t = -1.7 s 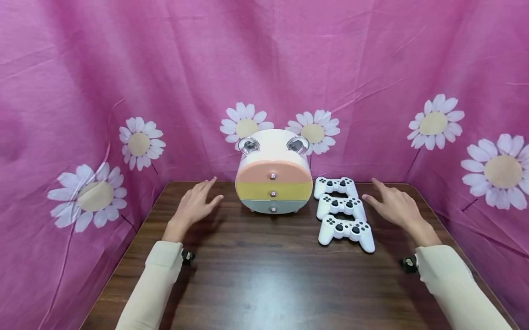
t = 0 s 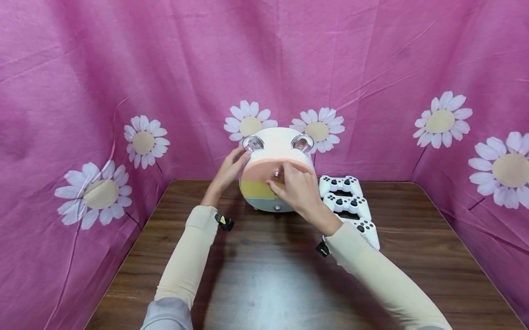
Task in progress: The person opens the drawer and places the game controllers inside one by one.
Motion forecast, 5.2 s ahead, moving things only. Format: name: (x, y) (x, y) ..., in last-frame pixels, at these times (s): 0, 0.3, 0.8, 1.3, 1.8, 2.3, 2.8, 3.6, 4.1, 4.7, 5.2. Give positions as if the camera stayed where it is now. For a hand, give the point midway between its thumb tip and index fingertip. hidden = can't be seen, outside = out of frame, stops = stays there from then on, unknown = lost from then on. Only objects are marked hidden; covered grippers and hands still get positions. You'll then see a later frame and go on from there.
peach drawer: (276, 171) (276, 170) (276, 169) (276, 171) (276, 176) (277, 184) (278, 195) (278, 206) stops
right hand: (281, 178) (280, 174) (282, 174) (282, 178) (283, 184) (283, 194) (282, 205) (281, 217) (281, 213) (321, 202) (351, 216)

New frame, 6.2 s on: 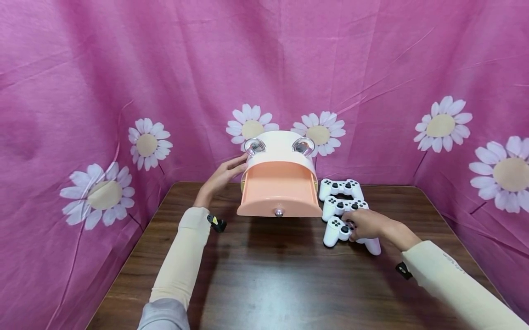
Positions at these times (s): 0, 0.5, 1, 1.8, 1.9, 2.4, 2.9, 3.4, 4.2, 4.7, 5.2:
white game controller: (352, 231) (352, 231) (353, 230) (358, 208) (359, 205) (357, 192) (350, 179) (335, 170) (304, 169) (288, 174) (283, 177)
right hand: (354, 236) (354, 234) (354, 234) (360, 207) (361, 203) (359, 191) (351, 179) (334, 170) (310, 173) (294, 177) (288, 182)

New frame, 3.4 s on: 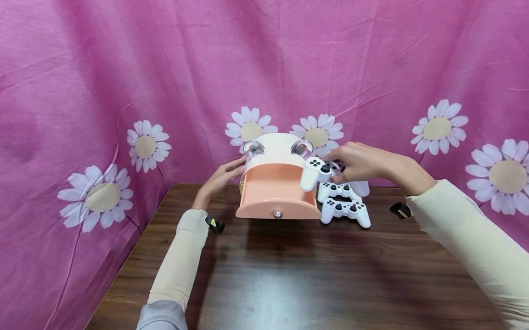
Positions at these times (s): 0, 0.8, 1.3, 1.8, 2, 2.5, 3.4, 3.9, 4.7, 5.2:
white game controller: (334, 172) (303, 172) (287, 176) (282, 179) stops
right hand: (332, 172) (309, 175) (293, 180) (286, 184) (285, 186) (284, 187) (287, 178) (290, 177) (288, 215) (285, 222)

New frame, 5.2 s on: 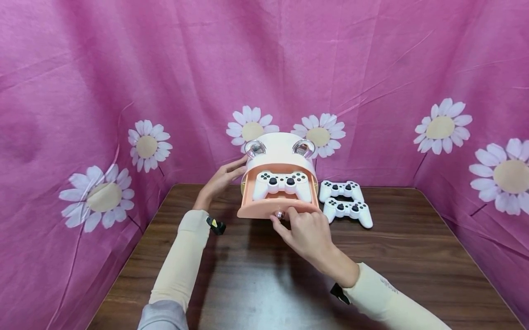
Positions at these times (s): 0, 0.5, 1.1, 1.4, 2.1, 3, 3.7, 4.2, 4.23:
peach drawer: (279, 205) (279, 206) (278, 202) (278, 192) (279, 177) stops
right hand: (287, 223) (287, 220) (286, 214) (286, 205) (286, 188) (286, 184) (288, 199) stops

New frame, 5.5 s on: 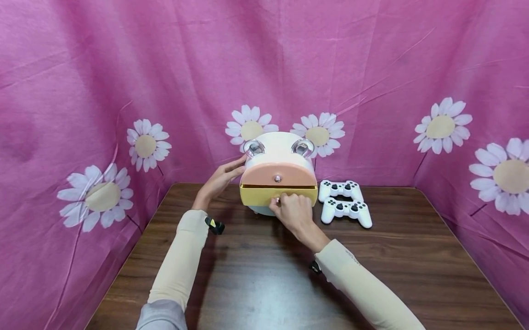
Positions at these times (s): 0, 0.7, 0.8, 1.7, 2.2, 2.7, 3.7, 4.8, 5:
yellow drawer: (277, 196) (278, 208) (278, 210) (277, 224) (279, 228) stops
right hand: (286, 205) (286, 219) (286, 221) (285, 238) (286, 242) (286, 242) (312, 216) (346, 193) (347, 199)

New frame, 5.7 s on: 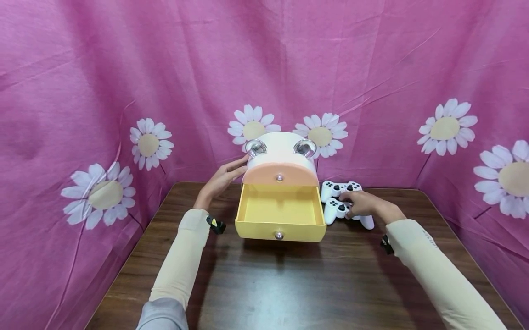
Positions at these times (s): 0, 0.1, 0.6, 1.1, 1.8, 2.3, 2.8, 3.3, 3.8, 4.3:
white game controller: (349, 210) (349, 210) (349, 211) (349, 211) (349, 208) (350, 202) (351, 193) (356, 185) (351, 183) (335, 183)
right hand: (351, 211) (351, 212) (350, 214) (350, 213) (351, 208) (352, 204) (353, 195) (357, 188) (352, 187) (343, 191)

